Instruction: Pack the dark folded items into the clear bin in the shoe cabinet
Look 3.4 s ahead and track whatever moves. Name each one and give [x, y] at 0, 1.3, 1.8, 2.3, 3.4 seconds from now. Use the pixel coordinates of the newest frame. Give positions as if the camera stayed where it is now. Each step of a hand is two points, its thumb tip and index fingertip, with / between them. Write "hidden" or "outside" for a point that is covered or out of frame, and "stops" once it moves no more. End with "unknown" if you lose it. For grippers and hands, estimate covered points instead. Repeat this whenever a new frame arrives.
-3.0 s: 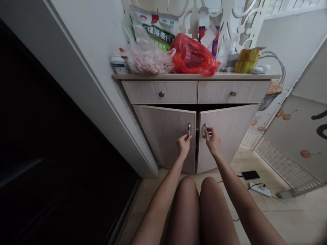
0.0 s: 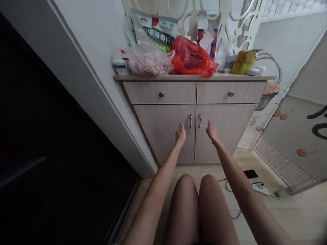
left cabinet door: [168, 134] [152, 153] [125, 158] [113, 156] [113, 156]
right cabinet door: [223, 133] [245, 149] [259, 152] [275, 155] [275, 155]
clear plastic bin: hidden [200, 120] [200, 120] [200, 120] [201, 133]
left hand: [182, 123]/[185, 134] [149, 165]/[149, 164] [101, 178]/[101, 177] [135, 159]/[132, 153] [184, 140]/[185, 141]
right hand: [208, 121]/[206, 131] [252, 164]/[249, 164] unknown

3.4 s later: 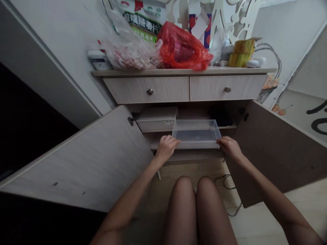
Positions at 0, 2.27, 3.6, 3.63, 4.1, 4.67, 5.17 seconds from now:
clear plastic bin: [196, 134] [196, 178] stops
navy folded umbrella: hidden hidden hidden hidden [220, 117] [219, 123] [208, 149]
left hand: [178, 143]/[179, 143] [173, 186]/[174, 178] [171, 187]/[172, 179] [171, 187]/[172, 179] [170, 188]/[173, 181] [170, 188]/[171, 179] [171, 187]/[172, 178]

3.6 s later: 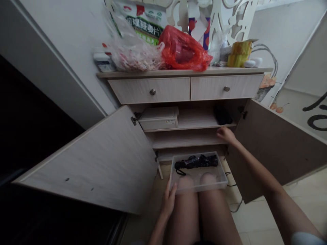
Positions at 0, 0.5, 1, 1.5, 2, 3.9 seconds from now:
navy folded umbrella: hidden [220, 116] [219, 121] [209, 145] [196, 172] [198, 173]
dark patterned folded umbrella: hidden hidden [225, 116] [225, 116] [225, 116] [217, 132]
right hand: [218, 134]/[216, 132] [220, 122]/[217, 122] [225, 125]/[224, 123] [227, 151]/[224, 147] [213, 171]/[209, 169] [228, 139]/[229, 137]

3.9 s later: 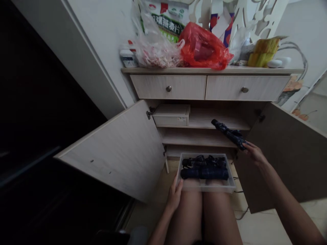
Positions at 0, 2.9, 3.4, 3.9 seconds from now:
clear plastic bin: [205, 173] [206, 171] [228, 162] [226, 154]
white storage box: [172, 116] hidden [171, 137] [176, 143]
dark patterned folded umbrella: [229, 134] [230, 169] stops
right hand: [241, 142]/[242, 141] [228, 164]/[221, 163] [251, 161]/[246, 162] [249, 156]/[244, 154]

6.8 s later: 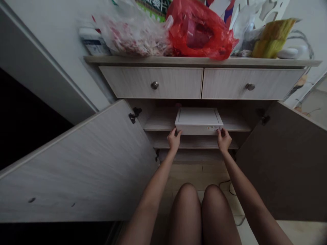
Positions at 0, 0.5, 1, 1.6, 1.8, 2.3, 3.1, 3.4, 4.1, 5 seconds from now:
left cabinet door: [84, 170] [84, 170] [84, 170] [84, 170] [84, 170] [84, 170] [150, 152] [165, 141] [165, 134] [165, 133]
right cabinet door: [289, 163] [289, 163] [289, 163] [289, 163] [289, 163] [289, 163] [249, 148] [234, 139] [232, 134] [232, 134]
white storage box: [199, 120] [199, 113] [199, 111] [198, 110] [199, 110] [199, 110] [199, 110] [199, 110] hidden hidden
left hand: [181, 131]/[179, 128] [182, 120]/[181, 119] [183, 115]/[182, 116] unknown
right hand: [219, 129]/[220, 128] [216, 118]/[217, 118] [215, 114]/[217, 115] [214, 110]/[216, 113] [219, 116]/[224, 112] unknown

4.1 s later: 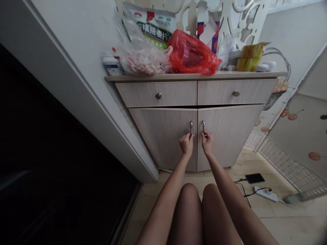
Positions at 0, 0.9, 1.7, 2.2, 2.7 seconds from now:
left hand: [192, 136]/[192, 136] [193, 131]/[192, 129] [179, 142]/[180, 133] [188, 139]/[189, 133] [193, 127]/[194, 127]
right hand: [203, 132]/[202, 133] [201, 127]/[200, 128] [211, 140]/[211, 127] [207, 137]/[207, 129] [201, 125]/[202, 126]

